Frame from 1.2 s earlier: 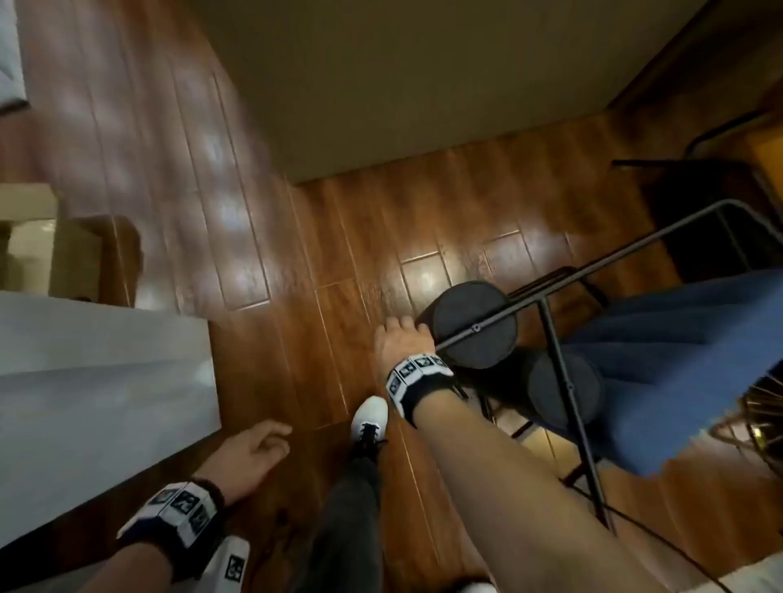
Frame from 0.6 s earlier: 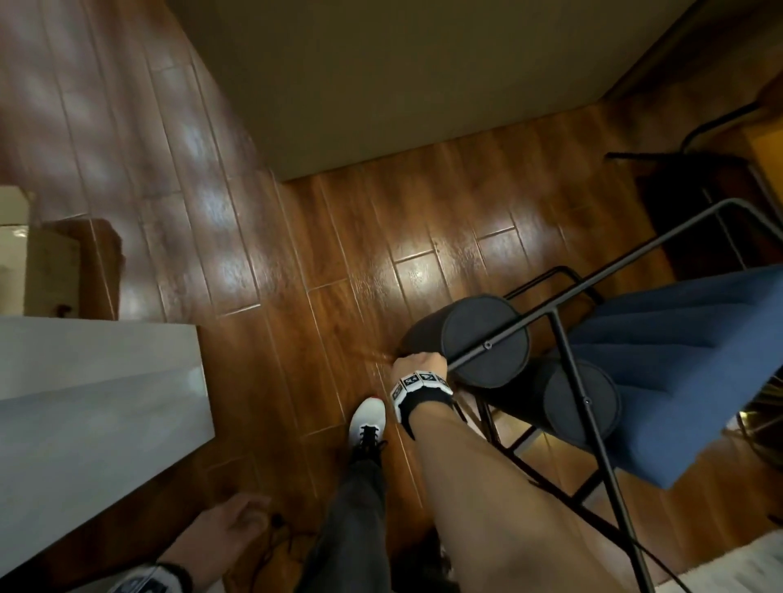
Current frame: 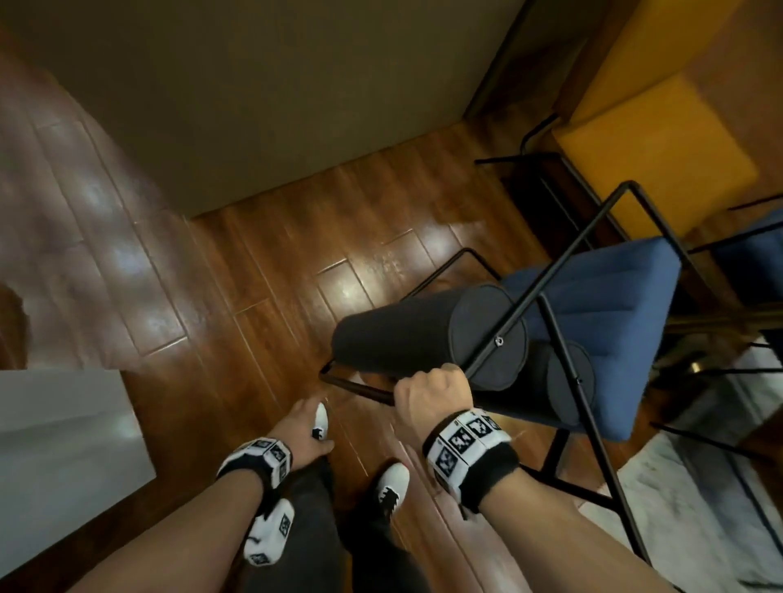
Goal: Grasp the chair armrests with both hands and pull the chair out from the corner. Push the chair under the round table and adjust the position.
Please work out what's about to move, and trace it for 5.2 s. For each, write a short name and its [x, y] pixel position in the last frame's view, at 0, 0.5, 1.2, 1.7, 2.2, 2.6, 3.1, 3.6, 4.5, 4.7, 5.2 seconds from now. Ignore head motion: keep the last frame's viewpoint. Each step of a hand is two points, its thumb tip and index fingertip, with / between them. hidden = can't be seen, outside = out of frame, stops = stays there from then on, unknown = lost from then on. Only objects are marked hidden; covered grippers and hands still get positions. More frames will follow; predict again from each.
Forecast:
blue armchair with black metal frame and gray roll backrest: [551, 330] [652, 414] [740, 590] [692, 590] hidden hidden hidden hidden hidden hidden outside
left hand: [334, 446]/[326, 393] [448, 483]/[435, 482] outside outside unknown
right hand: [394, 393]/[404, 397] outside outside outside unknown

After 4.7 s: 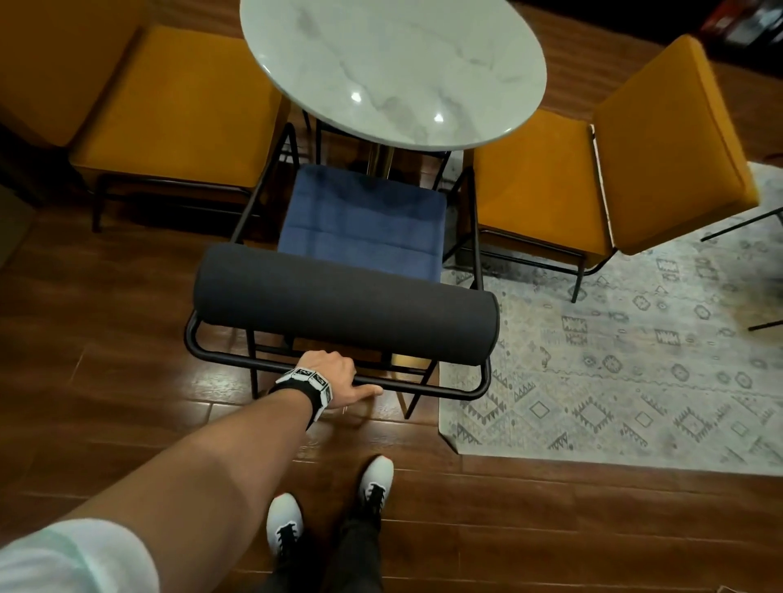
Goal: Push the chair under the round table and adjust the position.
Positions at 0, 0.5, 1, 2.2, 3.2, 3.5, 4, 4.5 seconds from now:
blue armchair with black metal frame and gray roll backrest: hidden [370, 249] [372, 244] [363, 266] [358, 256] [354, 258] [361, 270] [361, 278]

